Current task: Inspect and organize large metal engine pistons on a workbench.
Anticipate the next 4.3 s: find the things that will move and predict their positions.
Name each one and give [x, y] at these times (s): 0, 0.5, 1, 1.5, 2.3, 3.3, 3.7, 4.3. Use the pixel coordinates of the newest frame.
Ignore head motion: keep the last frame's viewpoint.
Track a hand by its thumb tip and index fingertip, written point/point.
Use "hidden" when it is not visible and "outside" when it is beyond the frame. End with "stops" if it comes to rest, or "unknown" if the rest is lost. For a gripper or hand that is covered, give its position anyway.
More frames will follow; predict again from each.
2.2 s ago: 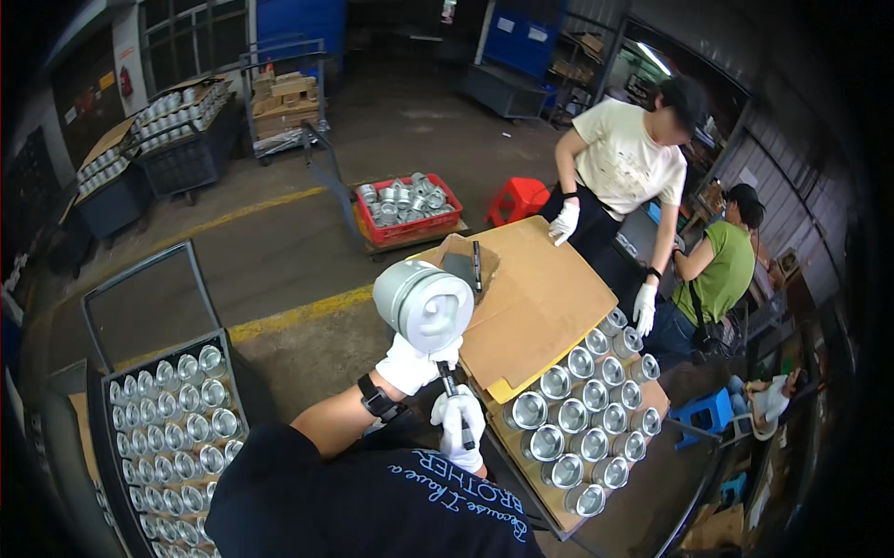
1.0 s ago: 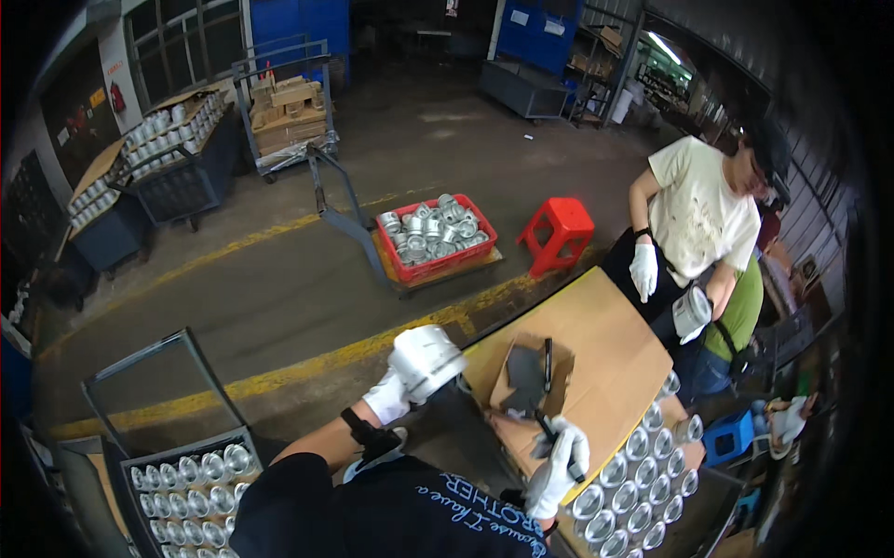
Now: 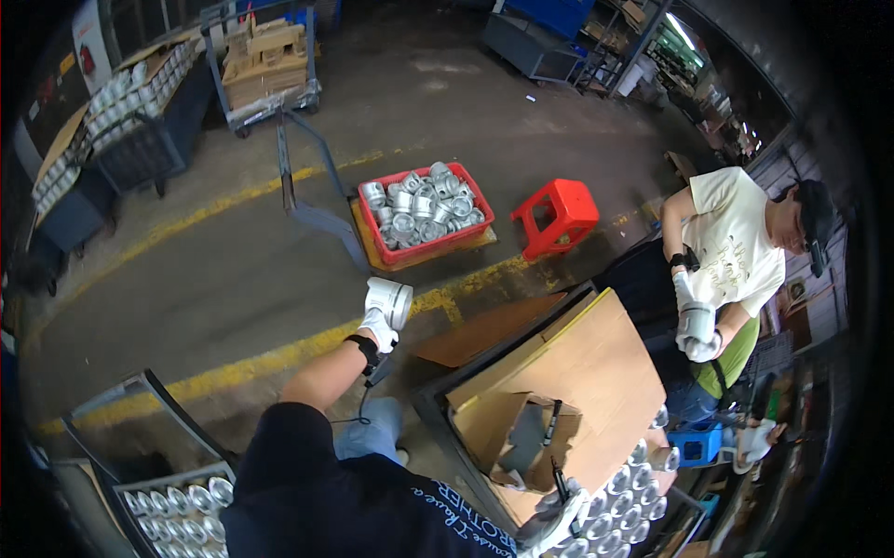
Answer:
silver metal piston: [388, 303] [371, 230] [384, 183] hidden hidden hidden hidden hidden
black marker pen: [564, 497] [502, 420] [481, 381] [480, 460] [495, 528] [583, 450] [565, 470] [537, 496]
left hand: [389, 312]/[400, 321] [383, 236]/[388, 230] [411, 232]/[413, 237] [513, 289]/[524, 308] [554, 512]/[541, 543] [620, 514]/[620, 511] outside outside
right hand: [580, 498]/[569, 488] [522, 407]/[510, 414] [496, 350]/[490, 357] [502, 484]/[496, 465] [527, 553]/[513, 546] outside [640, 556]/[637, 557] [635, 496]/[636, 495]

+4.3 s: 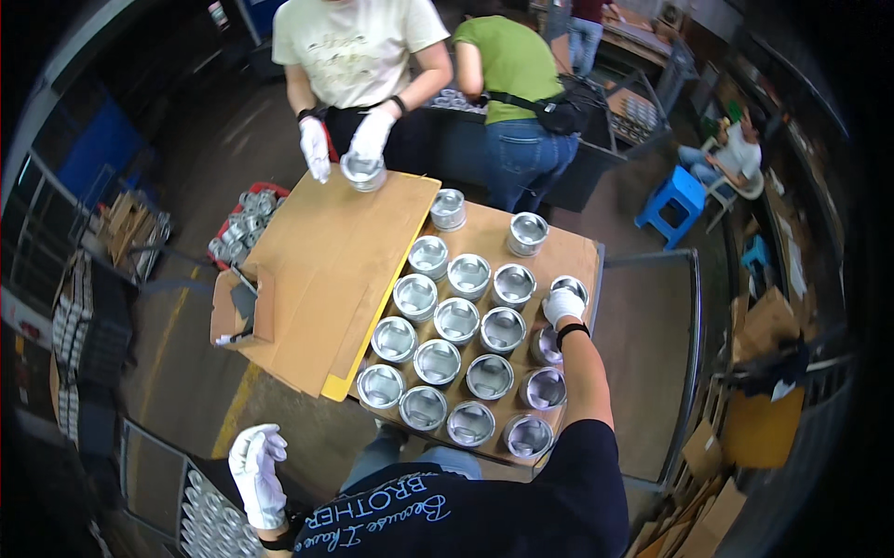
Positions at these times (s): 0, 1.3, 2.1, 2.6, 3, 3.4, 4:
silver metal piston: [567, 294] [313, 438] [376, 427] [348, 433] [362, 427] [347, 431] [291, 460]
left hand: [258, 435]/[270, 430] [267, 426]/[323, 402] [328, 461]/[311, 425] [306, 465]/[287, 431] [298, 458]/[299, 419] [325, 480]/[338, 430] [275, 448]/[325, 428]
right hand: [548, 300]/[555, 298] [304, 485]/[309, 466] [403, 372]/[369, 382] [382, 382]/[335, 392] [393, 379]/[358, 384] [395, 388]/[351, 393] [315, 484]/[294, 455]

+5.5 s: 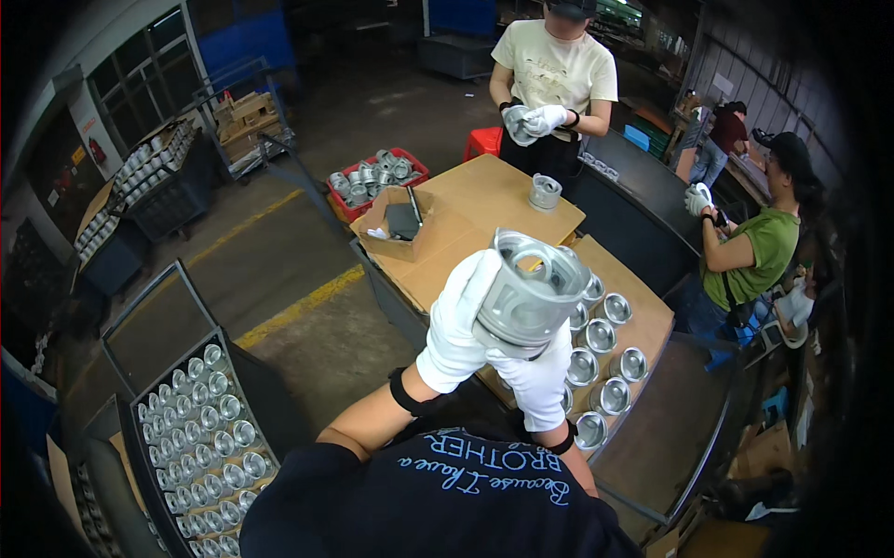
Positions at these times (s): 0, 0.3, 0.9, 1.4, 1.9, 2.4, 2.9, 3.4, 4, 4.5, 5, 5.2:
silver metal piston: [529, 292] [538, 293] [518, 289] [460, 320] [432, 301] [387, 267] [378, 318] [342, 271] [343, 237] [343, 263] [287, 277] [272, 258]
left hand: [519, 320]/[485, 256] [525, 314]/[516, 245] [501, 322]/[471, 239] [405, 303]/[432, 285] [439, 298]/[454, 286] [387, 239]/[402, 237] [376, 296]/[394, 287] [349, 262]/[364, 261] [355, 241]/[369, 241] [345, 254]/[364, 248] [341, 285]/[340, 285] [293, 256]/[283, 260]
right hand: [485, 353]/[540, 286] [528, 340]/[542, 293] [549, 335]/[533, 299] [517, 340]/[476, 320] [479, 319]/[449, 311] [390, 309]/[448, 257] [414, 351]/[428, 322] [430, 399]/[438, 393] [413, 402]/[427, 389] [492, 418]/[496, 399] [465, 418]/[470, 409] [430, 425]/[436, 421]

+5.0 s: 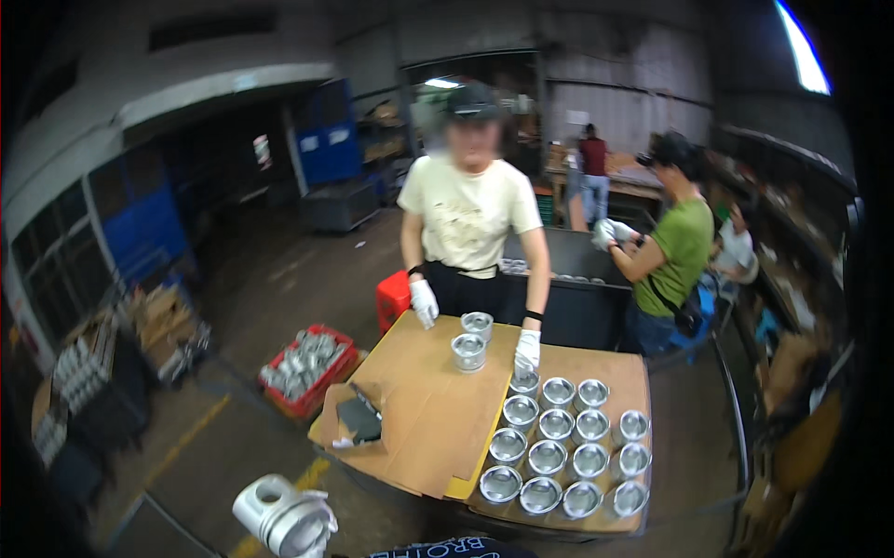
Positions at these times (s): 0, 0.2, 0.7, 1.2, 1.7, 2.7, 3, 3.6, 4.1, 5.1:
silver metal piston: [284, 516] [258, 499] [243, 477] [237, 472] [279, 477] [253, 494] [233, 477] [244, 468] [238, 473] [253, 500]
left hand: [343, 511]/[339, 507] [279, 493]/[270, 499] [254, 467]/[251, 467] [256, 473]/[279, 465] [308, 482]/[324, 473] [249, 478]/[298, 479] [238, 469]/[276, 469] [256, 459]/[267, 457] [257, 467]/[271, 456] [256, 495]/[285, 494]
right hand: [510, 556]/[510, 547] outside outside outside outside outside outside outside outside [572, 549]/[574, 548]

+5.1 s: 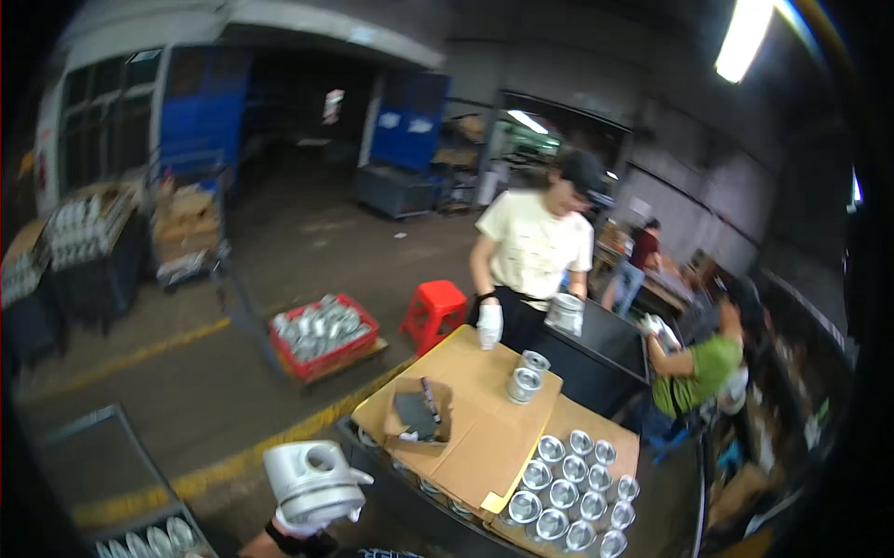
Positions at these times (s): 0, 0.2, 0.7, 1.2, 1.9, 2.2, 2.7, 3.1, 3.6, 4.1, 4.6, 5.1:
black marker pen: hidden hidden hidden hidden hidden hidden hidden hidden hidden hidden [460, 427] [424, 471]
silver metal piston: [313, 483] [348, 500] [402, 523] [369, 485] [343, 391] [339, 393] [296, 401] [261, 444] [277, 422] [258, 404] [263, 391] [348, 398]
left hand: [323, 478]/[354, 481] [368, 506]/[397, 492] [418, 512]/[453, 514] [384, 474]/[414, 474] [356, 386]/[388, 404] [349, 378]/[385, 404] [319, 409]/[328, 423] [349, 429]/[351, 435] [286, 406]/[310, 411] [278, 398]/[298, 406] [287, 393]/[307, 397] [374, 394]/[375, 407]
right hand: outside outside outside outside outside outside [522, 486]/[525, 479] [503, 473]/[503, 466] [525, 488]/[531, 478] [432, 460]/[433, 433] [454, 446]/[461, 445] [404, 483]/[408, 477]

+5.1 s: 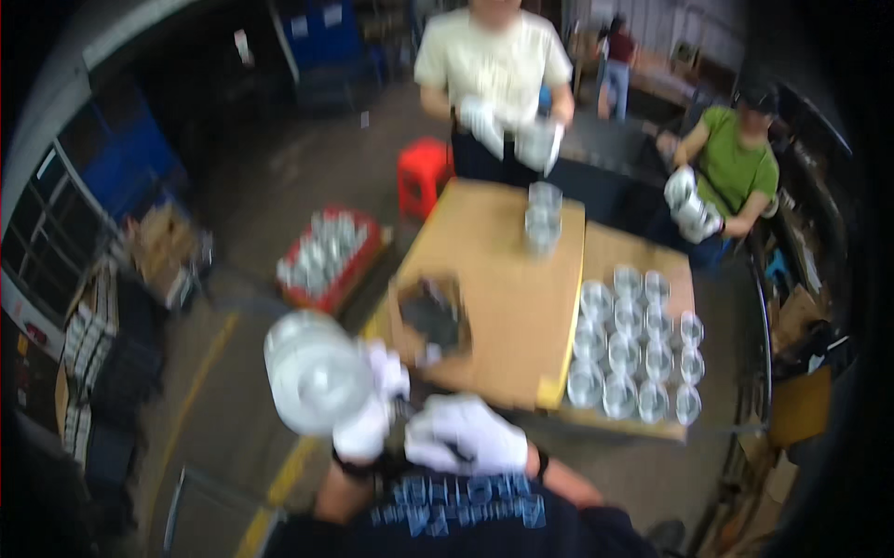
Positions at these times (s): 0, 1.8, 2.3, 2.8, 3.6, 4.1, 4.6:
black marker pen: [436, 430] [486, 372] [514, 346] [499, 338] [519, 361] [561, 375] [527, 386]
silver metal piston: [317, 372] [336, 364] [317, 409] [312, 367] [298, 381] [317, 427] [289, 409]
left hand: [345, 350]/[353, 367] [371, 353]/[358, 341] [348, 390]/[331, 414] [323, 353]/[302, 379] [318, 359]/[315, 380] [343, 421]/[344, 407] [320, 417]/[312, 391]
right hand: [415, 456]/[419, 445] [456, 359]/[447, 334] [508, 336]/[492, 327] [486, 333]/[487, 321] [509, 354]/[509, 342] [567, 373]/[551, 353] [524, 372]/[509, 365]

